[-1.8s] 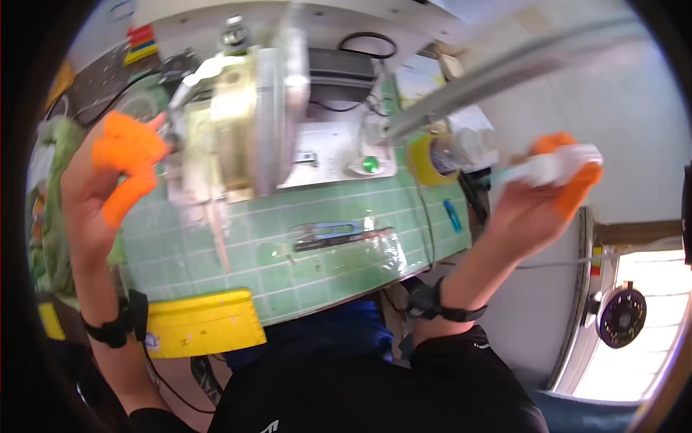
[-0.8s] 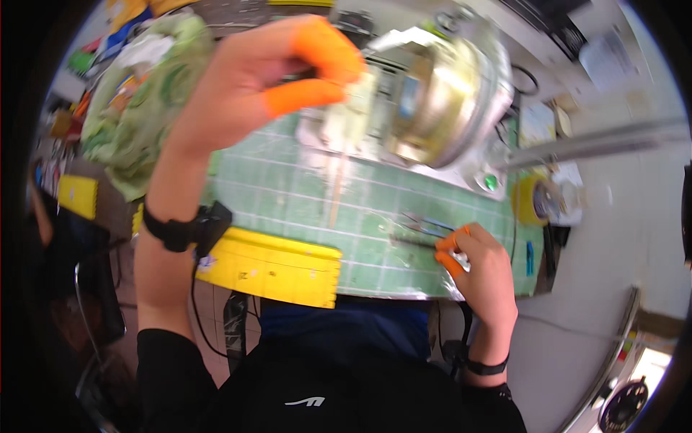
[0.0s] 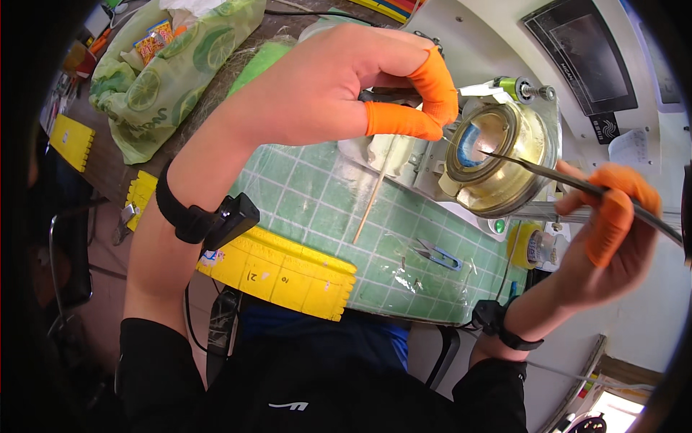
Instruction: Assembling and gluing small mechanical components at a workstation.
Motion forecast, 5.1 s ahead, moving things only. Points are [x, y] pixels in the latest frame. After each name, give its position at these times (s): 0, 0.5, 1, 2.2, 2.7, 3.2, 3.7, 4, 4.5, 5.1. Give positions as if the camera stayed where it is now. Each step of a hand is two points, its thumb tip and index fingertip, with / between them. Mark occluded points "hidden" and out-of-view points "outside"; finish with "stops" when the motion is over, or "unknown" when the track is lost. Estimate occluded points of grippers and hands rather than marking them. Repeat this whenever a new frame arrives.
thin black pointed stick: [589, 188] [551, 176] [546, 176] [427, 274] [440, 274] stops
small metal hook with thin line: [447, 136] [442, 129] [442, 130] hidden hidden hidden hidden hidden [484, 381] [478, 378]
left hand: [424, 138]/[425, 119] [422, 136]/[427, 116] [417, 136]/[423, 116] [389, 135]/[398, 121] [435, 141]/[457, 128] unknown
right hand: [619, 196]/[612, 166] [526, 161]/[538, 143] [517, 167]/[525, 145] [439, 275]/[445, 260] [544, 235]/[555, 232] [559, 268]/[571, 262] [516, 432]/[514, 373] [534, 392]/[536, 365] [526, 414]/[510, 367] [457, 381]/[490, 365]

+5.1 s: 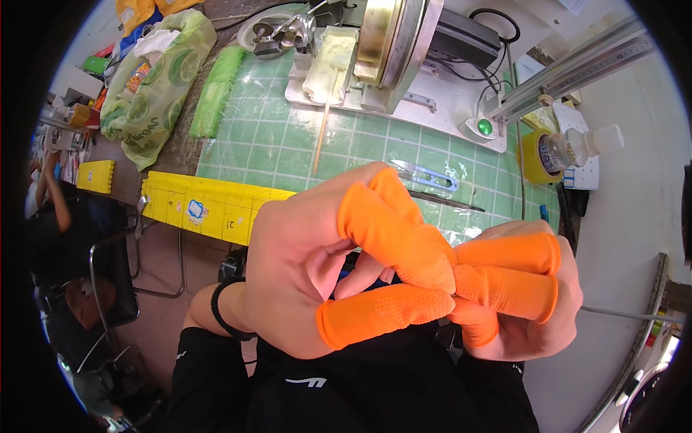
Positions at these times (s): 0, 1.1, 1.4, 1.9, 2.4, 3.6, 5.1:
small metal hook with thin line: [453, 294] [445, 297] [363, 319] [269, 333] hidden hidden hidden
left hand: [418, 319]/[410, 287] [410, 307]/[413, 278] [400, 365]/[416, 301] [270, 346]/[255, 330] [252, 313]/[233, 304] [253, 292]/[241, 278] [169, 267]/[156, 260]
right hand: [427, 304]/[466, 270] [430, 307]/[464, 263] [417, 315]/[427, 289] [314, 353]/[308, 303] [256, 310]/[257, 297] [269, 290]/[275, 285] [269, 259]/[258, 226]

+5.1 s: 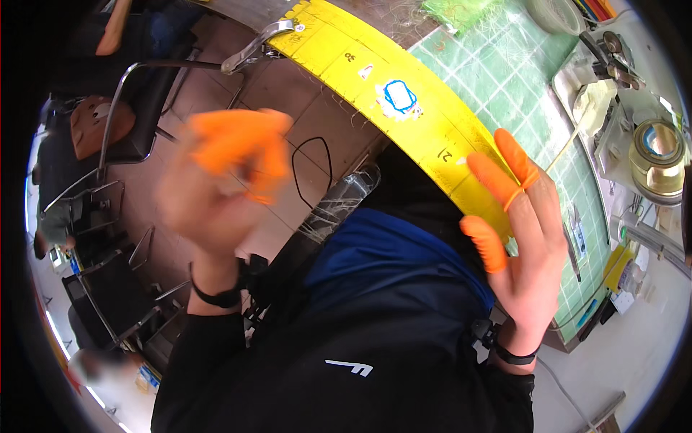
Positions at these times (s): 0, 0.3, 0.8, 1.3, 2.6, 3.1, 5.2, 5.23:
left hand: [278, 143]/[275, 123] [362, 140]/[375, 125] [362, 140]/[371, 126] [302, 128]/[297, 107] [178, 212]/[186, 223] [137, 28]/outside outside/[563, 3] [556, 1]/[564, 4]
right hand: [465, 228]/[479, 185] [463, 214]/[471, 155] [459, 214]/[466, 155] [463, 214]/[473, 154] [461, 215]/[472, 149] [472, 227]/[493, 154] [551, 213]/[561, 188] [551, 213]/[561, 188]

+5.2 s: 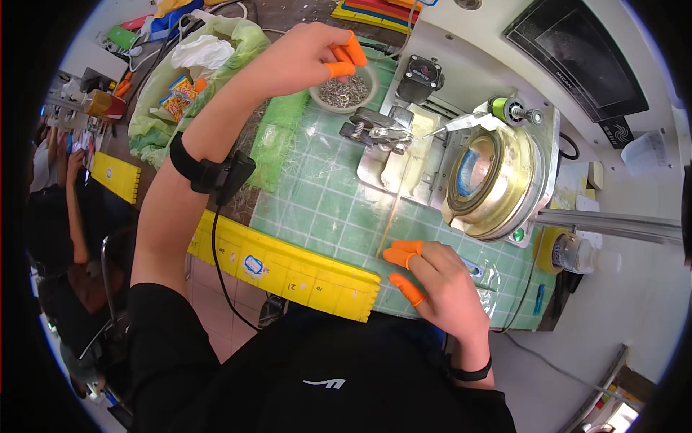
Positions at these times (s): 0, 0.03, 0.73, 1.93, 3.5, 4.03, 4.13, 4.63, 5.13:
left hand: [346, 68]/[358, 61] [346, 69]/[358, 62] [342, 81]/[342, 72] [342, 310]/[332, 281] [365, 142]/[374, 131] [408, 130]/[418, 121] [408, 131]/[418, 122] [401, 137]/[409, 119] [362, 158]/[382, 142]
right hand: [396, 280]/[397, 258] [396, 280]/[397, 259] [398, 277]/[399, 260] [345, 299]/[352, 269] [383, 275]/[372, 261] [429, 164]/[417, 141] [425, 155]/[417, 137] [417, 144]/[427, 137] [419, 141]/[426, 141]

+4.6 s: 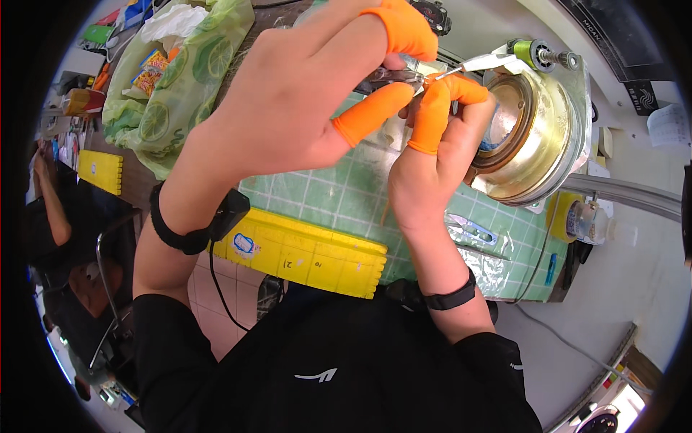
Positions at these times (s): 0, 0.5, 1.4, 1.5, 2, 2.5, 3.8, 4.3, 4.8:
left hand: [406, 80]/[416, 57] [358, 111]/[381, 89] [337, 97]/[351, 62] [308, 116]/[319, 93] [350, 192]/[373, 164] [461, 307]/[479, 294] [454, 299]/[490, 258] [435, 297]/[454, 268] [509, 334]/[529, 309]
right hand: [424, 92]/[435, 85] [427, 87]/[435, 88] [393, 274]/[373, 276] [424, 288]/[400, 289] [409, 276]/[372, 269] [441, 306]/[448, 293] [673, 249]/[684, 245] [649, 281]/[652, 282] [488, 314]/[499, 308]

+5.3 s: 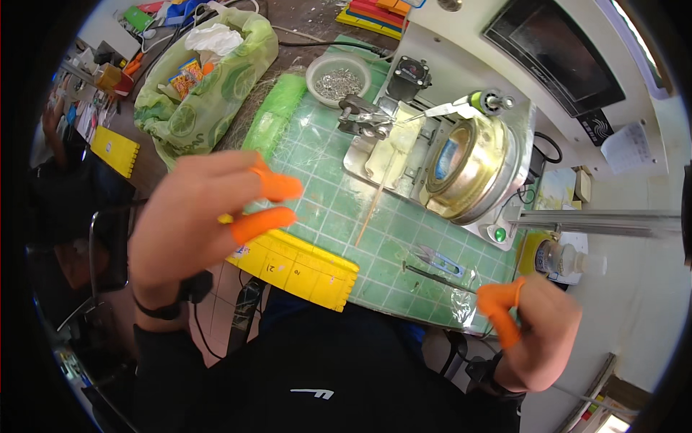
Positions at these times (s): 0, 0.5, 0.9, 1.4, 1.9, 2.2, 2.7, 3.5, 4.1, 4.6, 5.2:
left hand: [279, 220]/[291, 190] [434, 132]/[434, 112] [356, 116]/[388, 101] [300, 102]/[339, 80] [302, 111]/[332, 91] [312, 116]/[333, 98] [301, 98]/[323, 72] [276, 103]/[304, 76] [340, 133]/[373, 82] [338, 120]/[358, 95] [354, 146]/[369, 126]
right hand: [482, 298]/[493, 292] [479, 165]/[486, 146] [502, 196]/[506, 186] [502, 196]/[510, 188] [504, 194]/[508, 184] [502, 197]/[505, 194] [566, 245]/[572, 237] [554, 256]/[559, 247] [386, 145]/[395, 128] [401, 131]/[406, 124] [397, 133]/[402, 128]

